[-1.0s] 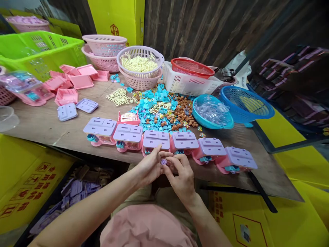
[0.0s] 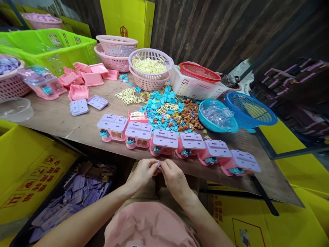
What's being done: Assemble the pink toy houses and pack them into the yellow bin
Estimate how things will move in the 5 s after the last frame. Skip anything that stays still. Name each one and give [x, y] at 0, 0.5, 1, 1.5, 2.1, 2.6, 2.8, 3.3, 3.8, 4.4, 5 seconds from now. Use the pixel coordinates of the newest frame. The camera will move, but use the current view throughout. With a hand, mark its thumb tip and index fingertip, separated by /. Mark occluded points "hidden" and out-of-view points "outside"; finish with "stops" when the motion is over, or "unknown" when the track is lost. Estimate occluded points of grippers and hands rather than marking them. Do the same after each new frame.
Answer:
left hand: [162, 164]/[165, 168] [160, 171]/[160, 174] [168, 143]/[173, 131] [174, 140]/[171, 129] [171, 140]/[170, 128] stops
right hand: [162, 165]/[158, 169] [160, 169]/[156, 172] [160, 155]/[158, 160] [163, 153]/[161, 157] stops

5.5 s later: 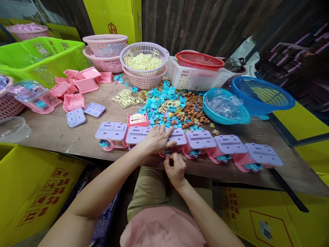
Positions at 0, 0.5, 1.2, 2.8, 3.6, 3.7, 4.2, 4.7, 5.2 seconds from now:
small purple knob: hidden hidden hidden [174, 111] [145, 135] [140, 141] [139, 147] [138, 152] [140, 155]
left hand: [177, 142]/[173, 128] [176, 142]/[172, 128] [175, 145]/[174, 128] [157, 108]/[154, 108] [144, 128]/[147, 131] [143, 131]/[147, 136] [141, 138]/[141, 149] [142, 133]/[133, 129] [143, 132]/[134, 128]
right hand: [169, 156]/[168, 162] [169, 156]/[167, 162] [172, 155]/[168, 159] [175, 111]/[171, 112] [146, 135]/[140, 130] [144, 135]/[140, 136] [140, 143]/[141, 147] [140, 151]/[139, 154] [141, 154]/[141, 157]

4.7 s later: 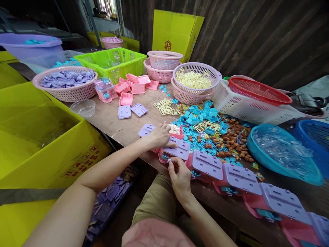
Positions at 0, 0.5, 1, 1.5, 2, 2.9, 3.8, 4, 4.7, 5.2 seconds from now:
pink toy house with purple lid: [147, 132] [147, 132] [147, 132] [147, 132] [147, 132] [147, 132] [146, 141] [146, 143] stops
small purple knob: hidden hidden hidden hidden hidden [154, 167] [148, 160] hidden hidden hidden
left hand: [176, 145]/[167, 137] [177, 144]/[168, 136] [178, 145]/[168, 137] [177, 145]/[168, 137] [176, 143]/[167, 138] [156, 149]/[164, 159] [147, 134]/[148, 127] [145, 137]/[143, 130] stops
right hand: [171, 161]/[169, 163] [171, 164]/[169, 167] [171, 163]/[168, 166] [169, 163]/[166, 167] [170, 161]/[167, 166] [157, 167]/[153, 169] [151, 160]/[149, 168] [145, 159]/[143, 165] stops

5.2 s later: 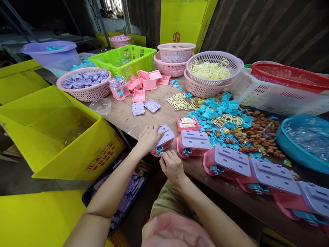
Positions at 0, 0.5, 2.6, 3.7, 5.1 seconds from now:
pink toy house with purple lid: [163, 139] [163, 138] outside outside outside
pink toy house with purple lid: [194, 143] [194, 143] outside outside outside
pink toy house with purple lid: [310, 204] [310, 204] [310, 204] hidden outside
left hand: [163, 132]/[159, 127] [164, 131]/[160, 128] outside outside outside
right hand: [163, 155]/[161, 161] [161, 154]/[160, 161] outside outside outside

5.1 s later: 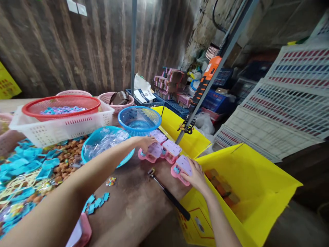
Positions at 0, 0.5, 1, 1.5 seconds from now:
pink toy house with purple lid: outside outside outside [103, 217]
pink toy house with purple lid: outside outside [76, 221] [160, 131]
pink toy house with purple lid: [182, 169] [174, 175] stops
left hand: [144, 153]/[158, 143] [126, 161]/[133, 145] unknown
right hand: [183, 173]/[186, 157] [138, 187]/[139, 169] [86, 239]/[76, 195] [159, 132]/[165, 123]

